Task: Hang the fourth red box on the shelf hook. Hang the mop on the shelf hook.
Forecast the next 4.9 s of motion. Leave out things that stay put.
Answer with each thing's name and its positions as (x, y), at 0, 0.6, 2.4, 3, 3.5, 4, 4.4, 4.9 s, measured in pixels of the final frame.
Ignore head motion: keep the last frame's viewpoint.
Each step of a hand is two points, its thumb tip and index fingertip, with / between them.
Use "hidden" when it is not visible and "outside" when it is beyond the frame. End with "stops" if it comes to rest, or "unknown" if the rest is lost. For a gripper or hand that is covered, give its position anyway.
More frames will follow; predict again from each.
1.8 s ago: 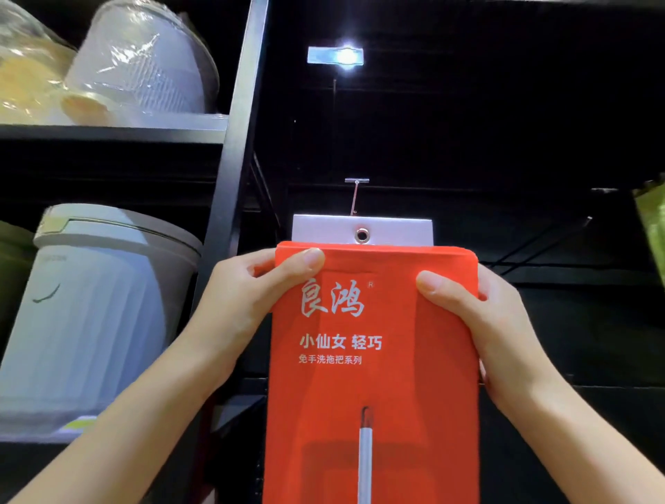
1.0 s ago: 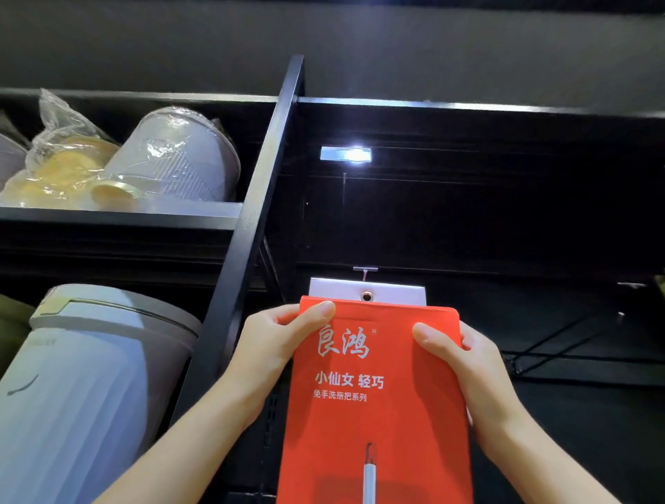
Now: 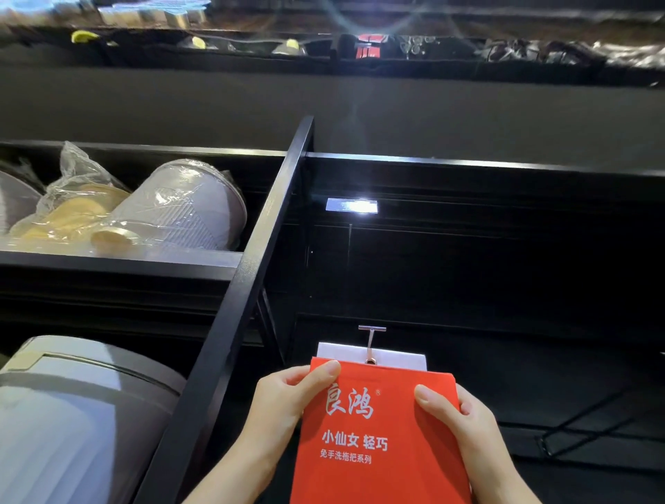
tall red mop box: (382, 442) (377, 428) outside outside outside hidden hidden hidden
left hand: (342, 367)/(346, 385) (338, 383)/(346, 398) outside outside outside unknown
right hand: (414, 407)/(401, 390) (404, 422)/(395, 403) outside outside unknown

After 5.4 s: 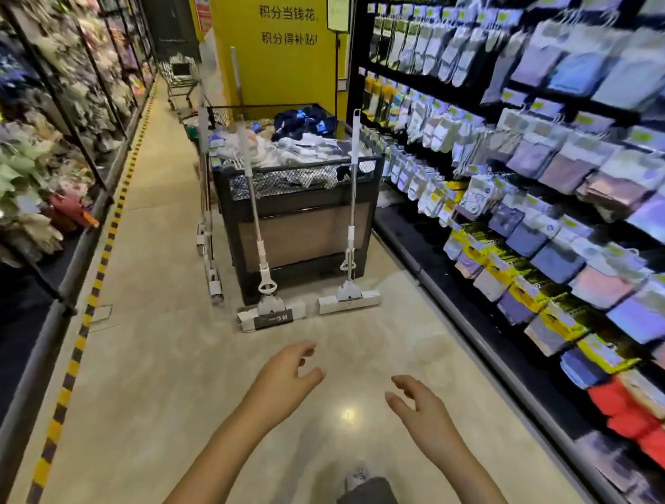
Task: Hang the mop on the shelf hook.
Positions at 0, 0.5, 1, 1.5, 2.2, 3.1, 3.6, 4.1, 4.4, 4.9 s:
white sponge mop with steel pole: (352, 216) (352, 216) (352, 216) (349, 214) (345, 227) (325, 206) (274, 254) (183, 414) outside hidden
left hand: (323, 365)/(315, 337) (314, 249)/(308, 244) (325, 176)/(319, 176) (340, 163)/(333, 164) (354, 165)/(345, 170) (358, 148)/(362, 153) (329, 186)/(332, 194) (271, 302)/(287, 291) (140, 423)/(166, 445) unknown
right hand: (386, 391)/(388, 375) (377, 235)/(376, 231) (366, 180)/(367, 179) (357, 141)/(362, 135) (356, 139)/(354, 144) (357, 75)/(352, 90) (327, 92)/(328, 105) (244, 150)/(234, 172) outside unknown

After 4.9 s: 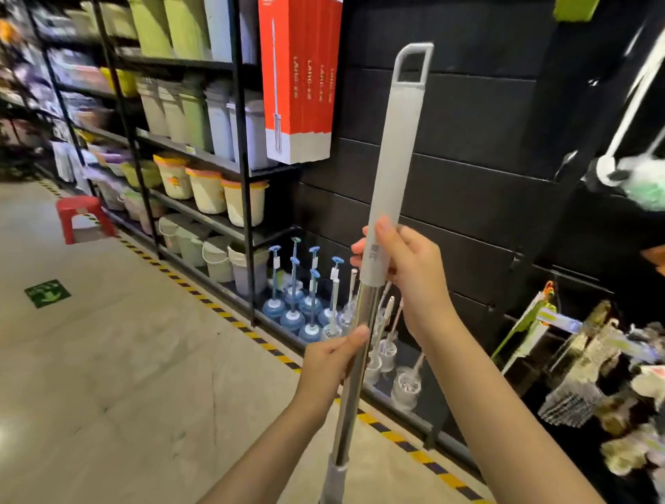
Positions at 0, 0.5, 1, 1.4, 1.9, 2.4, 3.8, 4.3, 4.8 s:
white sponge mop with steel pole: (362, 327) (353, 215) (347, 150) (348, 122) (359, 86) (363, 59) (375, 72) (384, 79) (388, 83)
left hand: (368, 330)/(366, 354) (359, 221)/(357, 247) (349, 160)/(343, 180) (349, 128)/(354, 149) (357, 93)/(364, 113) (365, 68)/(366, 88) (375, 68)/(381, 88) (386, 73)/(389, 93) (391, 75)/(394, 93)
right hand: (376, 223)/(360, 238) (364, 145)/(355, 154) (356, 103)/(349, 111) (353, 79)/(351, 86) (361, 44)/(361, 54) (363, 13)/(362, 26) (382, 21)/(380, 32) (392, 27)/(389, 38) (398, 31)/(396, 40)

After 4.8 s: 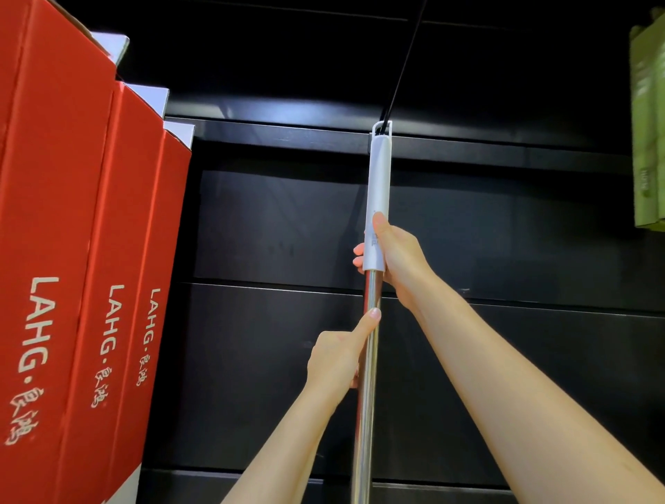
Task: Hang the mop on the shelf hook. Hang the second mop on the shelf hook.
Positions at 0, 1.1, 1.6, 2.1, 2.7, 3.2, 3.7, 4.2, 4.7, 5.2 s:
white sponge mop with steel pole: (370, 333) (364, 349) (361, 402) (364, 403) (365, 399) (376, 450) stops
left hand: (376, 311)/(370, 348) (369, 330)/(369, 355) (372, 433)/(371, 424) (371, 438)/(367, 419) (359, 453)/(342, 416) outside/(513, 495) unknown
right hand: (374, 212)/(368, 230) (369, 240)/(362, 254) (356, 342)/(354, 340) (357, 348)/(357, 344) (370, 378)/(379, 357) outside unknown

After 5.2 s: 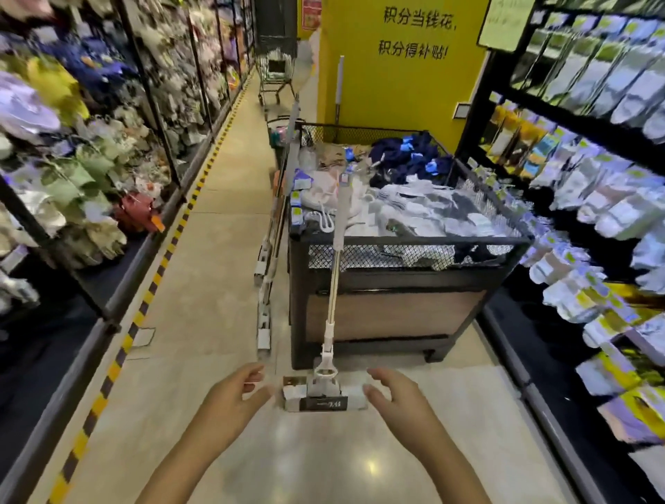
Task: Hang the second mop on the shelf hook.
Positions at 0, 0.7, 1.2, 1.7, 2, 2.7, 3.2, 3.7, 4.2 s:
white sponge mop with black label: (334, 291) (336, 297) (332, 302) (324, 308) (313, 315) (236, 401) outside hidden hidden
left hand: (271, 387)/(266, 364) (282, 277)/(278, 270) (301, 271)/(294, 265) (324, 275)/(311, 273) (334, 307)/(314, 309) (303, 381)/(302, 380) outside unknown
right hand: (364, 382)/(366, 365) (336, 224)/(350, 211) (336, 217)/(336, 217) (339, 229)/(342, 234) (335, 224)/(345, 229) (274, 298)/(269, 303) unknown

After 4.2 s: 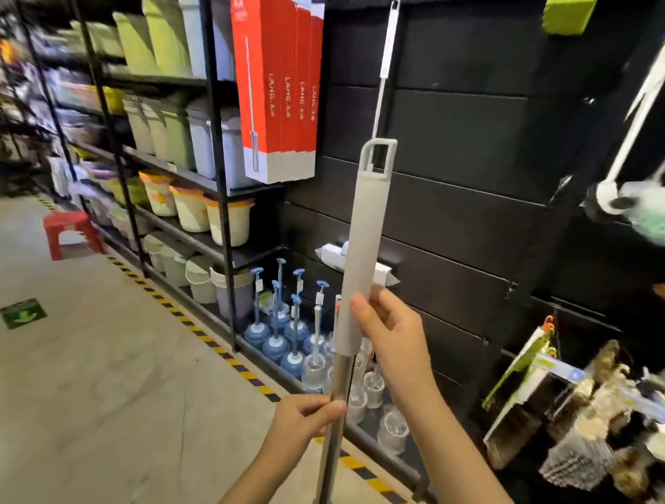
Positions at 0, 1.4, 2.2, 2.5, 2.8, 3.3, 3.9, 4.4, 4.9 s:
white sponge mop with black label: (340, 385) (296, 174) (328, 120) (336, 106) (339, 84) (342, 65) (346, 73) (355, 86) (366, 93)
left hand: (350, 402)/(342, 425) (303, 179)/(296, 192) (330, 117)/(335, 141) (334, 102)/(343, 127) (337, 78)/(345, 102) (339, 62)/(347, 81) (344, 69)/(349, 89) (353, 71)/(359, 95) (365, 77)/(371, 98)
right hand: (350, 302)/(344, 294) (303, 138)/(305, 142) (332, 76)/(334, 78) (340, 60)/(342, 64) (343, 32)/(342, 39) (343, 10)/(342, 16) (350, 20)/(348, 28) (360, 29)/(358, 36) (372, 38)/(373, 42)

